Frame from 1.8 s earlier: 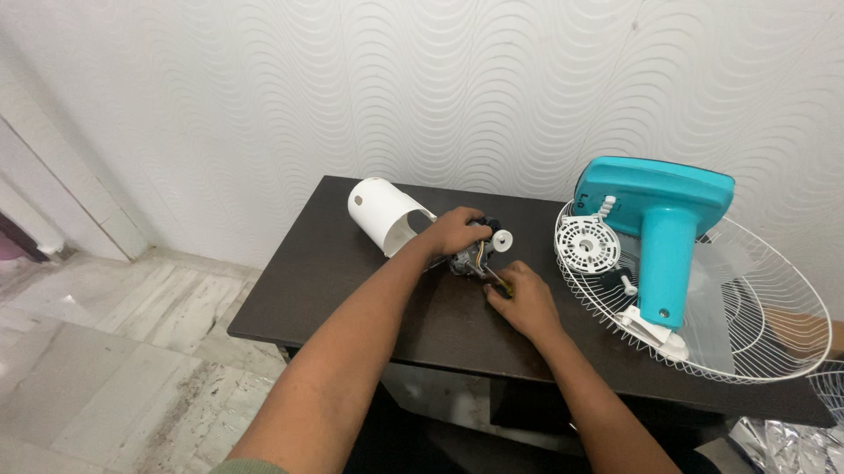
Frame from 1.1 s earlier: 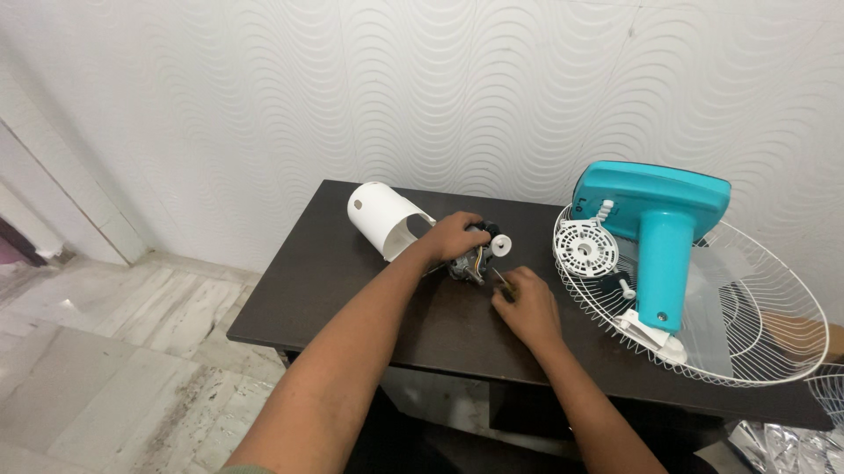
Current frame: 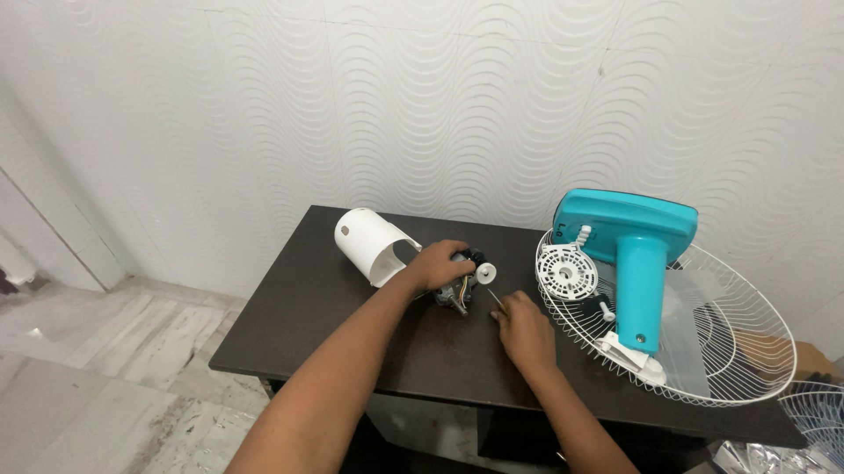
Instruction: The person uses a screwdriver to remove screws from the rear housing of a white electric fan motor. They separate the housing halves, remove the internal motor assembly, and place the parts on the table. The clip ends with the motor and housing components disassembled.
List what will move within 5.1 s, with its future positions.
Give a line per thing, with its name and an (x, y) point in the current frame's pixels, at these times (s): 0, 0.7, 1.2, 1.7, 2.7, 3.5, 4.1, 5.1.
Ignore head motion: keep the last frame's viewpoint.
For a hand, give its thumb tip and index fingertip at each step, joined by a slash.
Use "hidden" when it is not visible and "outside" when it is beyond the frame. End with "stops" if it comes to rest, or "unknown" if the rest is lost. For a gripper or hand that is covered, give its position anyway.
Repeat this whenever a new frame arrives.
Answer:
small yellow-green screwdriver: (498, 303) (582, 267) (573, 277) (581, 261) (524, 300) (513, 305) (515, 308) (533, 301)
small round white plastic gear: (485, 273) (485, 273) (485, 273) (485, 273) (511, 290) (499, 312) hidden (514, 308)
left hand: (472, 266)/(467, 249) (472, 268)/(468, 255) (472, 268)/(468, 251) (471, 268)/(468, 250) (478, 284)/(481, 270) (471, 260)/(453, 231) (470, 313)/(462, 263) (419, 311)/(421, 276)
right hand: (495, 313)/(502, 310) (561, 273)/(563, 269) (573, 291)/(573, 286) (560, 265)/(563, 261) (501, 300)/(517, 281) (502, 304)/(512, 299) (512, 309)/(518, 303) (521, 292)/(526, 293)

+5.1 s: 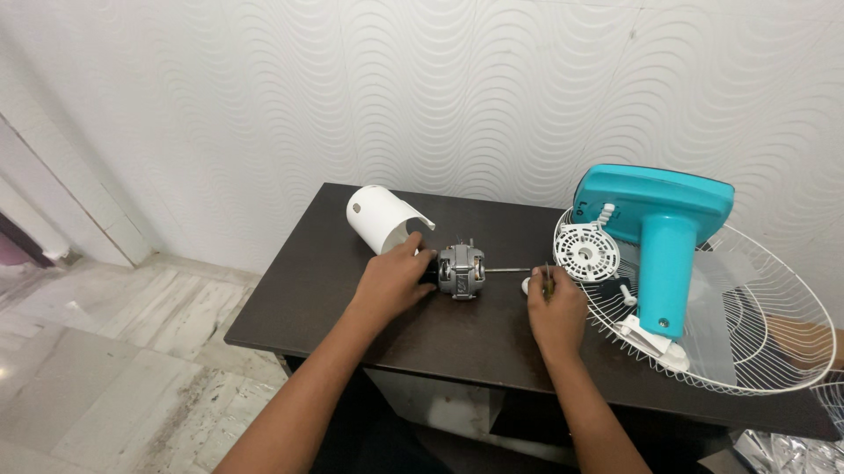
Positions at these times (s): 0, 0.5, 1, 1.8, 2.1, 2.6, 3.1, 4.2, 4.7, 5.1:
grey metal fan motor with shaft and wires: (459, 271) (465, 274) (469, 279) (476, 271) (479, 270) (478, 271) (483, 279) (473, 277) (478, 272) (479, 270)
small yellow-green screwdriver: (547, 280) (537, 286) (536, 284) (531, 285) (538, 283) (535, 282) (544, 290) (557, 282) (530, 286) (548, 285)
left hand: (430, 289)/(432, 253) (460, 306)/(450, 248) (439, 255)/(439, 245) (453, 293)/(444, 276) (443, 283)/(439, 271) (447, 295)/(443, 276) (465, 317)/(458, 273) (452, 299)/(454, 269) (472, 308)/(457, 256) (471, 299)/(461, 249)
right hand: (536, 271)/(540, 272) (520, 283)/(523, 275) (524, 274)/(525, 266) (499, 282)/(514, 270) (529, 276)/(527, 256) (525, 271)/(525, 253) (532, 269)/(522, 269) (550, 264)/(535, 278) (518, 273)/(508, 290) (537, 266)/(522, 279)

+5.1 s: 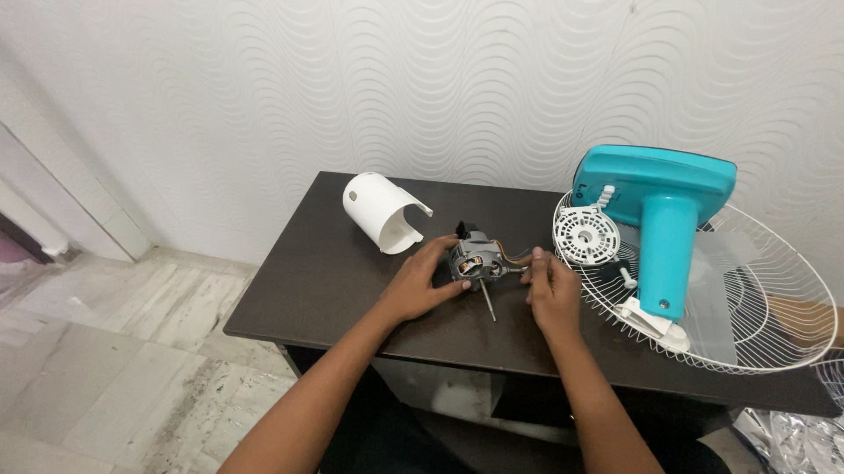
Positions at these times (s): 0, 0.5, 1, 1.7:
small yellow-green screwdriver: (546, 270) (528, 273) (514, 278) (511, 269)
left hand: (468, 287)/(457, 236) (467, 285)/(453, 230) (468, 284)/(453, 236) (437, 254)/(434, 235)
right hand: (535, 251)/(520, 265) (513, 268)/(513, 255) (505, 279)/(506, 265) (497, 271)/(509, 267)

